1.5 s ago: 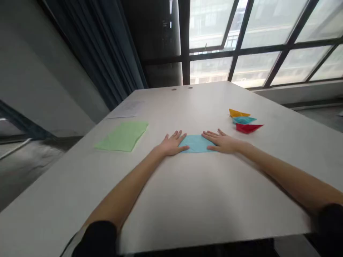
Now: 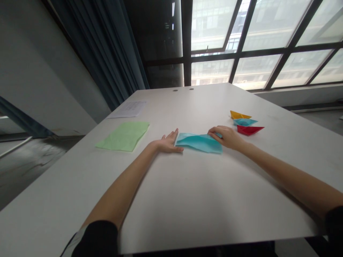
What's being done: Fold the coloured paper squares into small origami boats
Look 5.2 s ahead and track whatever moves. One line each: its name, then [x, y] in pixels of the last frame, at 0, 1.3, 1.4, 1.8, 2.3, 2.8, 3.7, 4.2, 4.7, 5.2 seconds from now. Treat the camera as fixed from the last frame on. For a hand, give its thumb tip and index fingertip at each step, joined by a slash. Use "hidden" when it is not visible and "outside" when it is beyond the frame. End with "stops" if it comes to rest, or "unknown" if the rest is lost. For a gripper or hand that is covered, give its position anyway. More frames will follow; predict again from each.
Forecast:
left hand: [183, 151]/[178, 130] [182, 143]/[182, 135] [182, 143]/[182, 135] [180, 140]/[183, 139] [178, 139]/[182, 139] [198, 148]/[197, 138] [194, 155]/[189, 136] [192, 156]/[189, 136] [187, 153]/[187, 136] [177, 128]/[182, 132]
right hand: [211, 134]/[209, 136] [215, 138]/[213, 132] [214, 138]/[213, 131] [215, 136]/[215, 135] [218, 137]/[212, 141] [205, 147]/[200, 140] [207, 159]/[199, 145] [207, 155]/[202, 153] [206, 149]/[205, 151] [216, 122]/[214, 125]

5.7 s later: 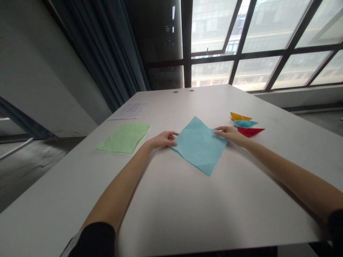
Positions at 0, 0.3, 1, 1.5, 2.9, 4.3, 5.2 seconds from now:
light blue paper square: [199, 143] [197, 141] [197, 150] [200, 150] [197, 151] [198, 144] [197, 140]
left hand: [178, 145]/[180, 137] [176, 143]/[178, 139] [184, 143]/[180, 141] [201, 151]/[196, 140] [195, 146]/[186, 137] [176, 149]/[176, 137] [174, 143]/[178, 133]
right hand: [214, 133]/[213, 133] [217, 140]/[217, 138] [214, 142]/[212, 142] [205, 149]/[199, 143] [206, 158]/[203, 159] [218, 130]/[218, 125] [217, 136]/[217, 136]

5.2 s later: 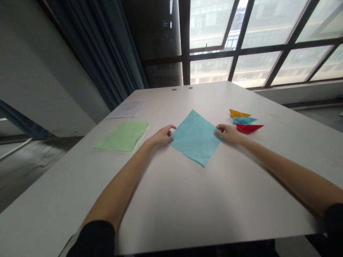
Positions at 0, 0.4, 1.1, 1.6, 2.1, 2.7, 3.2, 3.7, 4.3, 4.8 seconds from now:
light blue paper square: [196, 137] [196, 140] [197, 146] [199, 146] [198, 146] [197, 147] [199, 143] [203, 135] [198, 133] [197, 136]
left hand: [172, 140]/[176, 130] [169, 137]/[175, 137] [185, 141]/[190, 139] [199, 147]/[194, 137] [194, 150]/[180, 135] [193, 152]/[182, 135] [186, 131]/[179, 130] [185, 128]/[173, 121] [179, 128]/[181, 126] [187, 134]/[186, 129]
right hand: [215, 133]/[215, 132] [218, 134]/[216, 133] [210, 138]/[204, 139] [204, 147]/[198, 139] [205, 157]/[199, 138] [209, 154]/[202, 147] [209, 134]/[209, 138] unknown

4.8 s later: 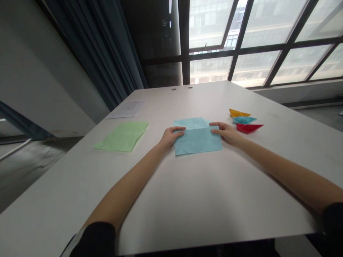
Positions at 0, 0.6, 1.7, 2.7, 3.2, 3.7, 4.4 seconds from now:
light blue paper square: [197, 136] [197, 137] [198, 132] [200, 142] [200, 145] stops
left hand: [186, 134]/[186, 129] [186, 132]/[185, 127] [190, 131]/[189, 126] [194, 136]/[194, 130] [190, 129]/[191, 129] [196, 138]/[195, 133] [193, 133]/[194, 133]
right hand: [212, 131]/[210, 125] [213, 129]/[210, 126] [209, 132]/[210, 130] [207, 135]/[202, 128] [208, 135]/[204, 133] [207, 136]/[203, 135] [206, 136]/[202, 131]

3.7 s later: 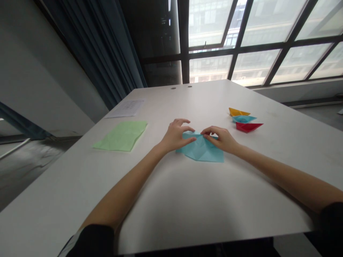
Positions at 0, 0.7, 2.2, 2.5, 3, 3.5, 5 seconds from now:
light blue paper square: [200, 147] [201, 146] [200, 135] [203, 138] [201, 136] [196, 142] [204, 147]
left hand: [195, 138]/[194, 133] [192, 133]/[193, 133] [189, 132]/[192, 130] [192, 135]/[196, 132] [190, 132]/[194, 132] [185, 128]/[191, 131] [199, 153]/[202, 148]
right hand: [206, 136]/[202, 135] [205, 136]/[201, 131] [209, 127]/[210, 125] [209, 128]/[209, 123] [211, 126]/[208, 124] [208, 128]/[205, 132] [205, 139]/[203, 127]

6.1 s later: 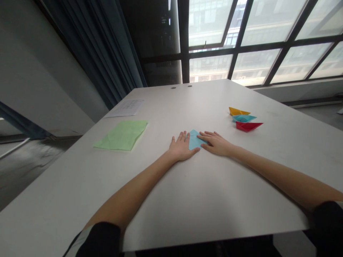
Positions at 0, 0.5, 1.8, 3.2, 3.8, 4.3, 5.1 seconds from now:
left hand: [199, 148]/[189, 133] [196, 149]/[187, 133] [190, 142]/[189, 143] [188, 140]/[187, 136] [187, 142]/[191, 143] [194, 146]/[194, 145] [189, 138]/[187, 137]
right hand: [202, 146]/[197, 136] [203, 142]/[199, 135] [209, 137]/[205, 139] [205, 144]/[198, 145] [205, 144]/[199, 145] [205, 144]/[198, 146] [208, 147]/[199, 149]

